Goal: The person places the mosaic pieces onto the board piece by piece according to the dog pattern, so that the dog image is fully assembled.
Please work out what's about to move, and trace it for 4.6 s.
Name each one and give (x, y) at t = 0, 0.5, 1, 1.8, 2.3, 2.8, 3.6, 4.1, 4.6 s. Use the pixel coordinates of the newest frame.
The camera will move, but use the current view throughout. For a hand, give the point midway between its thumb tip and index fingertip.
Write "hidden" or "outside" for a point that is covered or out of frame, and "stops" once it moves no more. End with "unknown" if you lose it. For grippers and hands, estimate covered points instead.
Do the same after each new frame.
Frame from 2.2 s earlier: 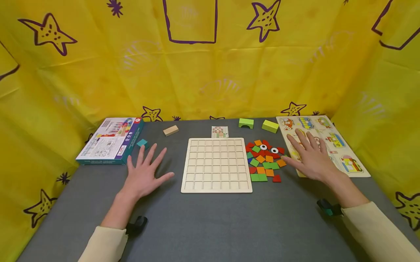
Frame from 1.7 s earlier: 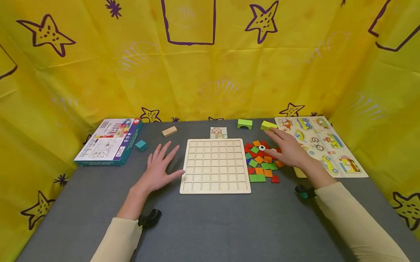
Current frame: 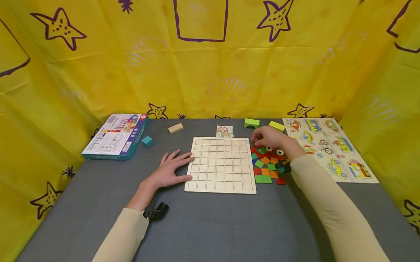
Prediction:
red quarter-circle mosaic tile: (253, 144) (239, 141) (221, 140) (206, 142) stops
right hand: (252, 144) (237, 139) (219, 137) (203, 139) (202, 143) (203, 139) (250, 135) (260, 143) (260, 145)

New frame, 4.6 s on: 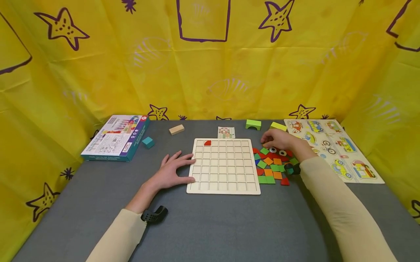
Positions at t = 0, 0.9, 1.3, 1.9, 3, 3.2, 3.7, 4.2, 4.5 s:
orange square mosaic tile: (265, 145) (254, 140) (231, 140) (215, 142) stops
right hand: (262, 145) (250, 137) (228, 136) (213, 140) (210, 142) (212, 140) (239, 137) (268, 141) (271, 143)

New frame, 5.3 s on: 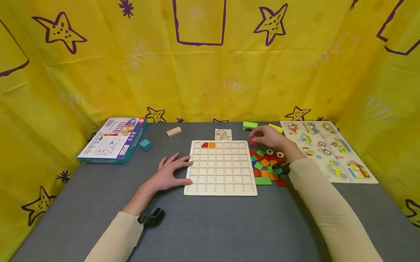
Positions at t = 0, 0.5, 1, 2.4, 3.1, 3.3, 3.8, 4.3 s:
red quarter-circle mosaic tile: (253, 142) (229, 142) (220, 146) stops
right hand: (250, 139) (226, 141) (216, 143) (245, 142) (270, 147) (278, 148) (283, 154) (283, 151)

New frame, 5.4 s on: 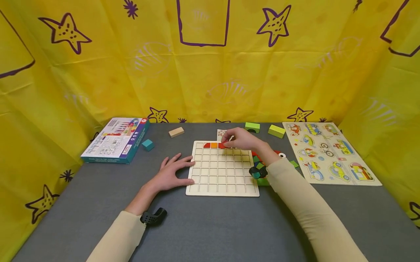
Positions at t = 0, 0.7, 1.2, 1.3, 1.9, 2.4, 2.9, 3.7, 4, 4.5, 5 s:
red quarter-circle mosaic tile: (223, 146) (199, 147) (199, 151) stops
right hand: (221, 145) (196, 146) (194, 151) (194, 152) (195, 150) (217, 142) (247, 143) (252, 152) (253, 152) (260, 154) (262, 153)

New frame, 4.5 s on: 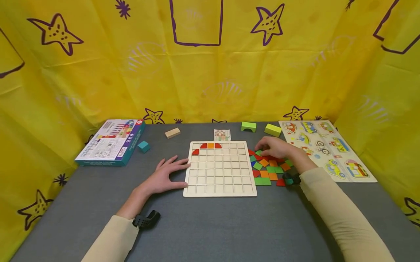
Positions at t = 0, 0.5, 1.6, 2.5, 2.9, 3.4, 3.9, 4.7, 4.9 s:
green square mosaic tile: (259, 153) (260, 152) (213, 149) (195, 158) stops
right hand: (256, 153) (258, 153) (210, 147) (190, 156) (191, 157) (206, 151) (234, 146) (249, 152) (248, 153)

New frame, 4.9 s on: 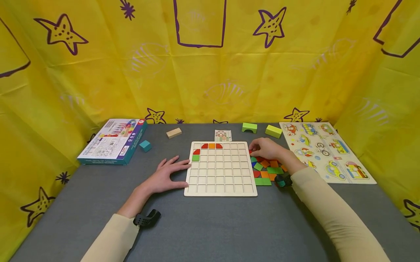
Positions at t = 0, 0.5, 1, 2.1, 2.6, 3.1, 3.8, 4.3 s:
red quarter-circle mosaic tile: (251, 153) (251, 148) (234, 150) (206, 158) (206, 156) (207, 157) (200, 163) (194, 165)
right hand: (249, 154) (248, 148) (231, 150) (203, 159) (201, 160) (202, 161) (197, 161) (193, 164)

